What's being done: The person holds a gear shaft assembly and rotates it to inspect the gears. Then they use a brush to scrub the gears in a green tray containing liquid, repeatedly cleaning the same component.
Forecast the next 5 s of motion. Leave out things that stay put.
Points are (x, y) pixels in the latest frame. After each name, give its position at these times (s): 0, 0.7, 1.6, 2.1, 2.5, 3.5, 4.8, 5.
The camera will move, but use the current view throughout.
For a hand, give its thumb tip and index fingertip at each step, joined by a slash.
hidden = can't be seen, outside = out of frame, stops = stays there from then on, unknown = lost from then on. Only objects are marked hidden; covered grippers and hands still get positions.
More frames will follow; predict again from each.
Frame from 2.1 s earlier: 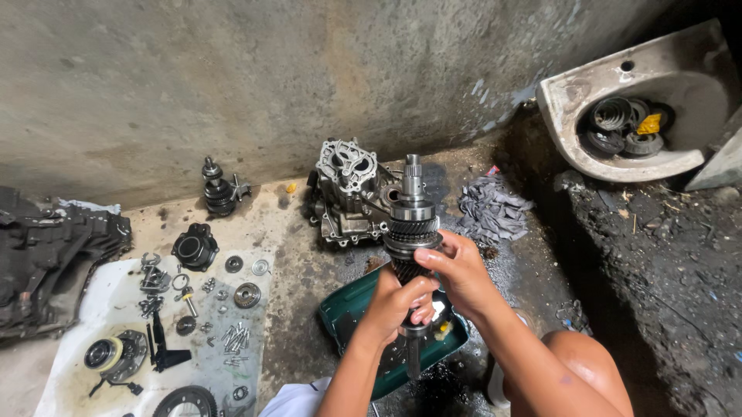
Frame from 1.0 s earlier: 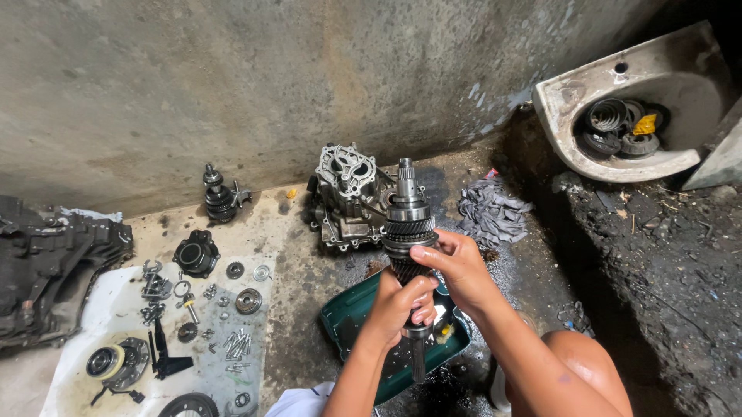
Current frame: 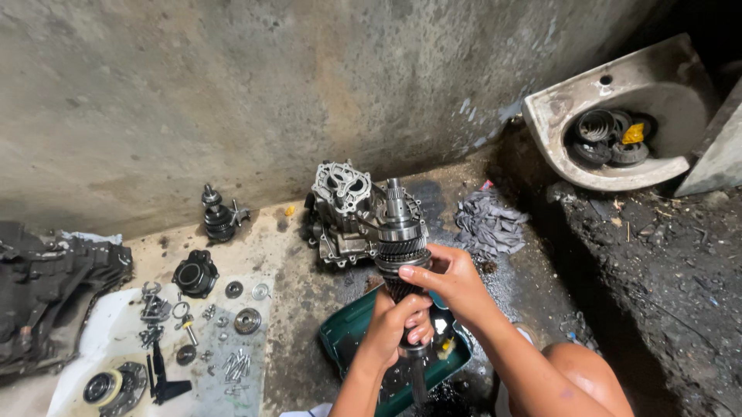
steel gear shaft assembly: (405, 272) (405, 275) (394, 287) (399, 280) (404, 273) stops
left hand: (425, 301)/(422, 303) (425, 304)/(422, 301) (397, 314)/(410, 318) (415, 307)/(417, 301) (426, 299)/(423, 301) (426, 303)/(423, 298) (425, 295)/(421, 299) (424, 297)/(422, 301)
right hand: (404, 274)/(401, 263) (403, 276)/(400, 265) (396, 289)/(408, 266) (395, 288)/(398, 263) (402, 276)/(401, 266) (404, 279)/(400, 259) (430, 242)/(405, 243) (439, 252)/(419, 238)

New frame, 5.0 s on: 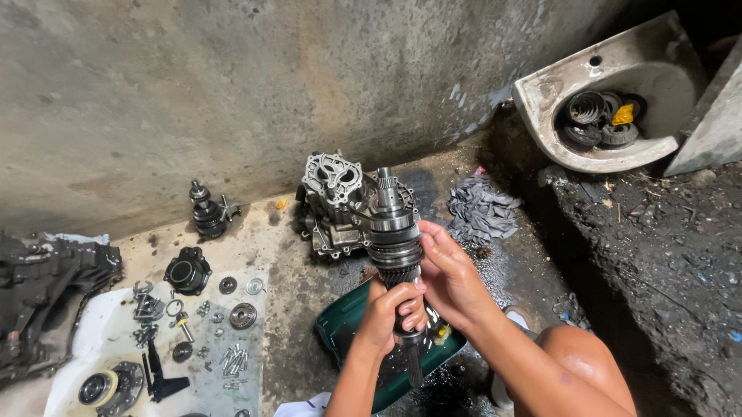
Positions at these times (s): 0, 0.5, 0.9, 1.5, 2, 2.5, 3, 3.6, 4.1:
left hand: (419, 285)/(417, 289) (424, 299)/(420, 295) (431, 300)/(425, 300) (425, 294)/(420, 293) (430, 296)/(423, 284) (428, 295)/(427, 276) (430, 297)/(430, 273) (432, 298)/(434, 276) (430, 292)/(426, 292)
right hand: (433, 240)/(412, 226) (429, 252)/(394, 237) (428, 255)/(401, 240) (415, 273)/(397, 242) (414, 280)/(399, 264) (415, 273)/(402, 263) (416, 274)/(400, 265) (417, 274)/(400, 263) (409, 286)/(402, 268)

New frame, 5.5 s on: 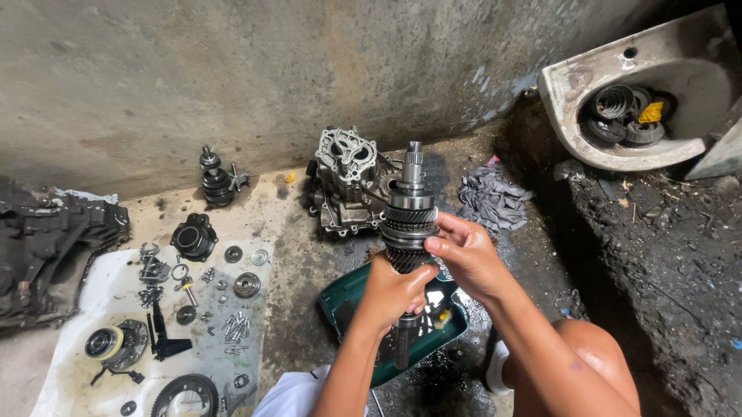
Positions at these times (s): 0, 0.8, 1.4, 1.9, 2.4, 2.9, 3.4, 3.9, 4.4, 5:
steel gear shaft assembly: (408, 246) (412, 250) (404, 242) (408, 244) (406, 245) (415, 237) stops
left hand: (435, 269)/(432, 268) (439, 275)/(433, 273) (431, 264)/(430, 270) (433, 264)/(430, 269) (434, 268)/(422, 277) (428, 272)/(437, 266) (436, 260)/(437, 274) (429, 263)/(431, 273) (435, 267)/(425, 290) (436, 264)/(429, 286)
right hand: (427, 242)/(413, 218) (421, 246)/(410, 225) (429, 246)/(412, 238) (429, 248)/(415, 236) (427, 245)/(408, 232) (436, 225)/(422, 230) (437, 226)/(440, 229) (433, 232)/(412, 223) (435, 231)/(436, 245) (436, 229)/(436, 249)

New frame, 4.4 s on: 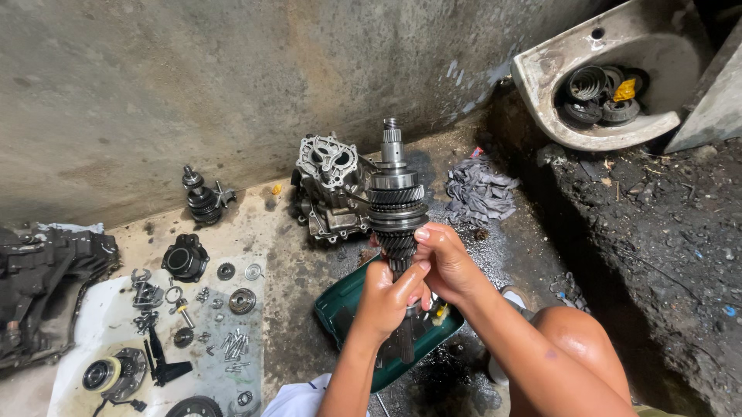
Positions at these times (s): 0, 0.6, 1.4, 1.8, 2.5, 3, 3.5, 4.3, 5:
steel gear shaft assembly: (399, 234) (400, 233) (402, 232) (401, 232) (406, 236) (409, 239) (409, 238) (417, 241) (420, 242)
left hand: (425, 265)/(417, 290) (426, 262)/(421, 286) (428, 265)/(421, 287) (428, 262)/(423, 282) (430, 267)/(428, 285) (430, 269)/(429, 286) (430, 271)/(429, 285) (436, 276)/(434, 293) (437, 277)/(434, 292)
right hand: (422, 230)/(425, 243) (422, 228)/(425, 247) (426, 231)/(411, 250) (431, 228)/(407, 238) (423, 226)/(404, 206) (422, 231)/(406, 206) (429, 230)/(415, 203) (427, 231)/(399, 212) (426, 234)/(403, 216)

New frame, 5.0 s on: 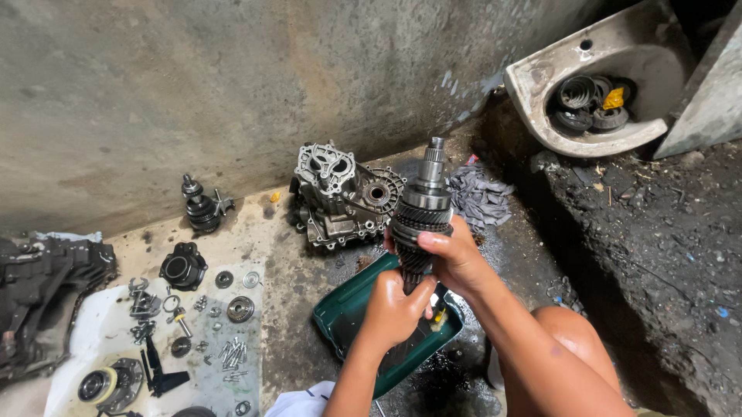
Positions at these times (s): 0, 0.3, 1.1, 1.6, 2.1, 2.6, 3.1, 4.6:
steel gear shaft assembly: (417, 247) (425, 251) (408, 266) (416, 276) (412, 262) (416, 255) (431, 242) (426, 248)
left hand: (434, 281)/(432, 297) (438, 293)/(436, 267) (431, 285)/(420, 252) (439, 306)/(437, 291) (439, 282)/(431, 275) (425, 271)/(428, 260) (410, 250)/(431, 263) (407, 256)/(428, 264)
right hand: (423, 238)/(401, 221) (413, 267)/(414, 226) (392, 300)/(382, 242) (413, 290)/(387, 252) (408, 265)/(387, 240) (412, 257)/(393, 235) (418, 238)/(407, 219) (449, 240)/(413, 211)

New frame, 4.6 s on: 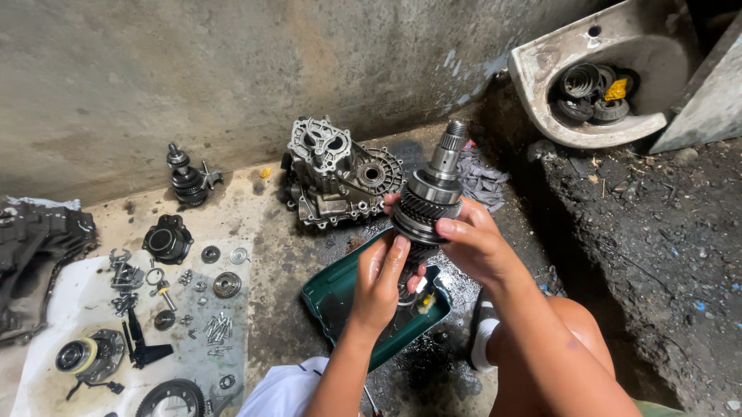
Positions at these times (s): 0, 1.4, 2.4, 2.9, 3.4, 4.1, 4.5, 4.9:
steel gear shaft assembly: (421, 231) (424, 235) (417, 241) (420, 227) (454, 208) (406, 183) (374, 240) (373, 247)
left hand: (402, 238)/(422, 247) (413, 247)/(422, 255) (400, 245)/(418, 249) (385, 237)/(409, 236) (443, 265)/(422, 263) (424, 242)/(413, 250) (427, 306)/(401, 321) (425, 312)/(396, 327)
right hand: (446, 224)/(410, 192) (445, 233)/(434, 203) (434, 232)/(420, 202) (413, 220)/(414, 195) (434, 222)/(461, 166) (393, 190)/(396, 156) (386, 218)/(364, 210) (399, 185)/(338, 206)

